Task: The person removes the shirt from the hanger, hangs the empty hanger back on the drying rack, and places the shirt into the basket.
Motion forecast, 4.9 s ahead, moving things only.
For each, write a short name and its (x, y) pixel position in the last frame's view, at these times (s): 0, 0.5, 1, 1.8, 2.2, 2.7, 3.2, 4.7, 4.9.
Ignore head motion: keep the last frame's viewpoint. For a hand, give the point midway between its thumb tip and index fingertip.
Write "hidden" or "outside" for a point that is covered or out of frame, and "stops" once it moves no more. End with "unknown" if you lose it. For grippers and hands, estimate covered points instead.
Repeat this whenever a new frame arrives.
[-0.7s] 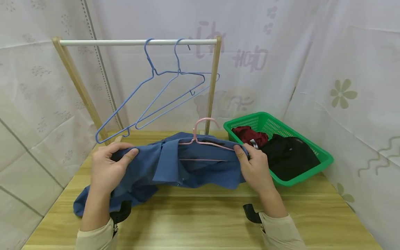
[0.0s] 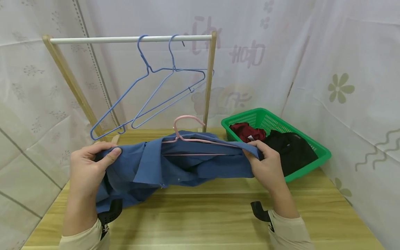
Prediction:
blue collared shirt: (169, 165) (174, 163) (176, 170) (180, 174) (180, 174) (178, 171) (181, 173) stops
pink hanger: (179, 146) (184, 145) (202, 151) (210, 155) (210, 154) (210, 150) (217, 152) (214, 150) (214, 150)
left hand: (125, 148) (133, 148) (153, 152) (162, 154) (158, 153) (142, 150) (128, 144) (145, 151) (140, 149)
right hand: (251, 150) (252, 150) (246, 150) (231, 156) (237, 151) (252, 157) (249, 158) (242, 153) (242, 154)

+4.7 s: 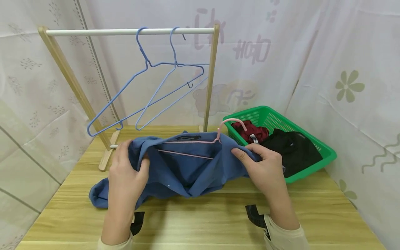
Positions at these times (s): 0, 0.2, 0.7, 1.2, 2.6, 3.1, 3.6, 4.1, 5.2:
pink hanger: (214, 149) (214, 150) (218, 152) (221, 152) (214, 155) (207, 160) (204, 162) (203, 163) (200, 163)
left hand: (144, 148) (138, 147) (125, 147) (128, 149) unknown
right hand: (244, 153) (244, 154) (247, 154) (250, 153) (243, 155) (235, 159) (230, 155) (225, 159) (225, 161)

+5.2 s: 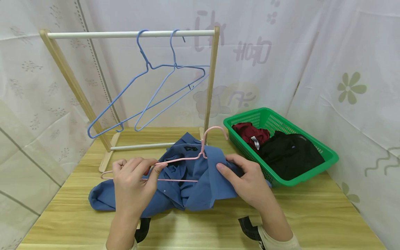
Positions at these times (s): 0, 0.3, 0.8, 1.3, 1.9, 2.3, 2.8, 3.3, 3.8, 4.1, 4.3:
right hand: (226, 163) (225, 164) (224, 165) (223, 166) (222, 166) (222, 166) (223, 167) (222, 167) stops

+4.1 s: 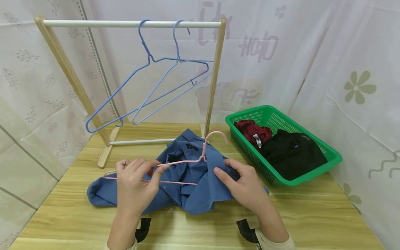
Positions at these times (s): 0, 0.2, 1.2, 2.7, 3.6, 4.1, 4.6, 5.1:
right hand: (223, 167) (222, 168) (219, 173) (219, 173) (219, 175) stops

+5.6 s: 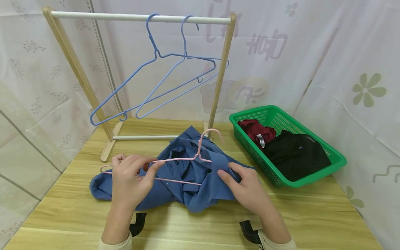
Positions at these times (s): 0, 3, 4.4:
right hand: (232, 178) (259, 170) (228, 81)

